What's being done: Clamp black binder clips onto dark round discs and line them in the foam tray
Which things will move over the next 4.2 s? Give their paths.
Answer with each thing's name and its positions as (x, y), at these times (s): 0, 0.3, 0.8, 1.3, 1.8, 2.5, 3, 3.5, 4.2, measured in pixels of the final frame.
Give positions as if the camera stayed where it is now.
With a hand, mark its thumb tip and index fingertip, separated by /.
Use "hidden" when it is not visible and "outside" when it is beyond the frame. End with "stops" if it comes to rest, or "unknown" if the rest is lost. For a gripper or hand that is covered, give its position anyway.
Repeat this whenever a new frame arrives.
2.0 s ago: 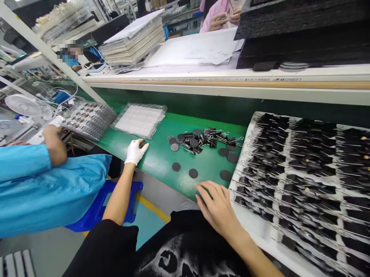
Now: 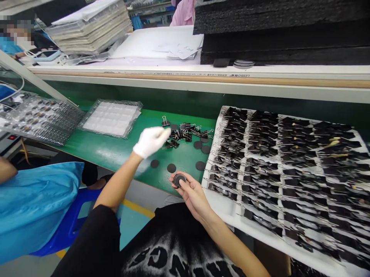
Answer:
round part with yellow markings: (179, 181) (180, 184) (185, 197) (191, 215) (196, 203) (203, 197) (199, 199) (195, 209) (193, 201)
dark round disc: (180, 179) (180, 184) (185, 196) (191, 213) (197, 201) (203, 195) (199, 197) (195, 207) (194, 199)
black binder clip: (165, 122) (172, 141) (187, 183) (185, 203) (188, 193) (192, 196) (206, 191) (207, 202) (203, 198)
left hand: (169, 132)/(166, 140) (169, 117)/(163, 119) (181, 182)/(176, 186) (179, 209)/(170, 197) (181, 197)/(173, 193) (185, 198)/(175, 202) (175, 145)/(173, 137) (168, 147)/(169, 141) (171, 152)/(170, 140)
right hand: (180, 179)/(177, 173) (180, 183)/(177, 176) (184, 199)/(180, 192) (191, 215)/(183, 211) (197, 202)/(192, 196) (200, 197)/(194, 187) (201, 199)/(200, 185) (197, 215)/(199, 201) (193, 204)/(196, 192)

